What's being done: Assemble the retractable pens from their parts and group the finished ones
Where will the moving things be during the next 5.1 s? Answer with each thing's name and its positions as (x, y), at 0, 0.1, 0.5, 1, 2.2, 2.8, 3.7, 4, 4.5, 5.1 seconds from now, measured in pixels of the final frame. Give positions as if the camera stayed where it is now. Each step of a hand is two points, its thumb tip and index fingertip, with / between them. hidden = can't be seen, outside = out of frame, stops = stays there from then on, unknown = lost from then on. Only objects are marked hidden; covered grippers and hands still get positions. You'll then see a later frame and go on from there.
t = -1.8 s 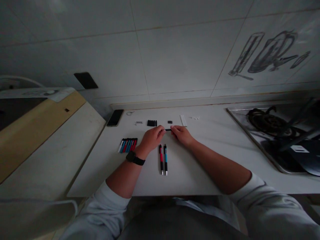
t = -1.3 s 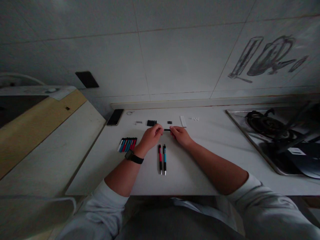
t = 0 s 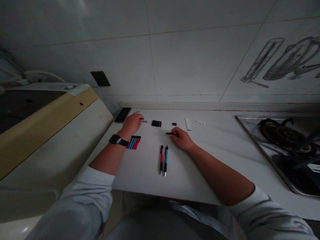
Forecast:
black pen grip: (170, 134) (169, 134) (169, 134) (168, 135) (163, 123) stops
blue retractable pen barrel: (166, 158) (166, 158) (166, 158) (166, 158) (166, 158) (166, 158) (175, 148) (173, 138) (171, 130) (170, 130)
black pen grip: (166, 168) (166, 168) (166, 168) (166, 168) (166, 168) (166, 168) (175, 157) (177, 148) (180, 132) (177, 131)
silver pen tip: (165, 174) (165, 174) (165, 174) (165, 174) (165, 174) (165, 174) (174, 163) hidden hidden hidden
left hand: (142, 120)/(143, 121) (142, 121)/(144, 122) (143, 123)/(145, 124) (140, 122)/(143, 122) (164, 127)/(165, 122) (162, 126)/(163, 120) (165, 130)/(167, 128) (168, 136)/(171, 132) (164, 129)/(165, 128) (165, 130)/(167, 129)
right hand: (171, 136)/(172, 135) (171, 137)/(171, 135) (170, 137)/(171, 135) (170, 137)/(170, 135) (171, 136)/(171, 128) (171, 136)/(169, 132) (174, 146)/(174, 142) (176, 143)/(174, 137) (178, 133)/(176, 132) (179, 131)/(177, 135)

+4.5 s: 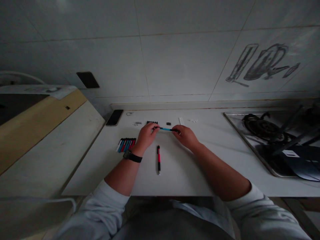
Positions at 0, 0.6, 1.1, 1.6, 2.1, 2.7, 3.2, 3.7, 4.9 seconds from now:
blue retractable pen barrel: (166, 129) (165, 130) (163, 130) (163, 131) (163, 131) (163, 131) (163, 132) (159, 131) (137, 132)
left hand: (159, 129)/(160, 129) (160, 130)/(161, 129) (159, 130)/(161, 128) (159, 131)/(161, 129) (159, 131)/(161, 129) (160, 132)/(161, 129) (161, 133)/(162, 130) (155, 130)/(157, 129) (137, 123)/(139, 124)

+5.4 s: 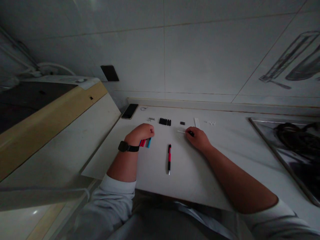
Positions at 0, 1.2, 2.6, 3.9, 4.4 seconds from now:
black pen grip: (190, 133) (189, 132) (174, 133) stops
thin white ink refill: (182, 131) (180, 131) (187, 129) (198, 124) (199, 124)
left hand: (152, 135)/(152, 136) (158, 132)/(156, 132) (178, 134)/(179, 134) stops
right hand: (187, 134)/(185, 134) (186, 133)/(184, 132) (187, 128)/(188, 129) (204, 125)/(201, 124) (180, 134)/(180, 136)

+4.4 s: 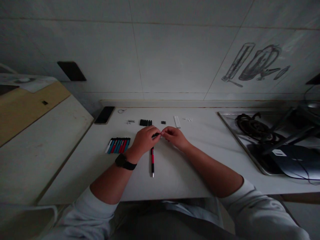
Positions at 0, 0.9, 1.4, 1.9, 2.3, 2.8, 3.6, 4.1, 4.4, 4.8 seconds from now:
black pen grip: (155, 135) (151, 131) (151, 131) (150, 130) (150, 131) (150, 131) (150, 132) stops
left hand: (159, 135)/(159, 135) (155, 132)/(155, 130) (155, 132)/(155, 131) (153, 131)/(153, 130) (153, 131)/(153, 130) (153, 132)/(153, 131) (154, 134)/(154, 133) stops
right hand: (161, 134)/(162, 136) (169, 121)/(169, 122) (167, 122)/(168, 123) (166, 129)/(166, 128) (164, 139)/(162, 138) (173, 129)/(170, 129) (195, 120)/(192, 118) (195, 121)/(192, 119) (194, 120)/(192, 119) (202, 119)/(198, 115)

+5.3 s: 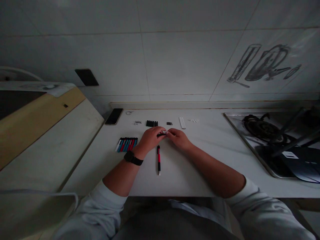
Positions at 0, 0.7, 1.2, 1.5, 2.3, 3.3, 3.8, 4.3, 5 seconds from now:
black pen grip: (161, 134) (167, 132) (165, 130) (165, 131) (166, 132) (164, 134) (165, 134) (166, 136) (158, 124)
left hand: (164, 136)/(166, 132) (162, 131)/(161, 134) (160, 128)/(159, 134) (160, 128)/(158, 134) (161, 130)/(160, 134) (138, 123)/(140, 124) (135, 122)/(138, 122) (164, 141)/(169, 131) (160, 128)/(160, 122)
right hand: (166, 133)/(166, 136) (170, 129)/(172, 138) (170, 129)/(170, 135) (169, 131)/(168, 134) (169, 133)/(168, 133) (167, 135)/(166, 134) (167, 135)/(166, 134) (167, 135)/(167, 128) (168, 132)/(167, 128)

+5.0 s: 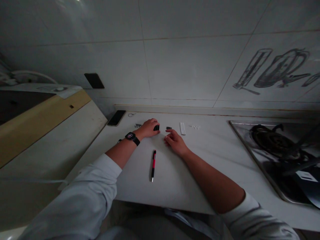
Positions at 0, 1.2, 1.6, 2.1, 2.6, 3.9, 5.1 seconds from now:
red retractable pen: (154, 165) (169, 153) (166, 145) (163, 146) (164, 134) stops
left hand: (160, 132)/(160, 126) (163, 139)/(165, 136) (164, 142)/(166, 140) (163, 145)/(163, 146) (160, 136)/(160, 133) stops
right hand: (166, 137)/(166, 133) (168, 150)/(167, 147) (166, 145)/(166, 141) (167, 149)/(169, 149) (174, 135)/(173, 135) (174, 134)/(174, 141) (172, 137)/(173, 132)

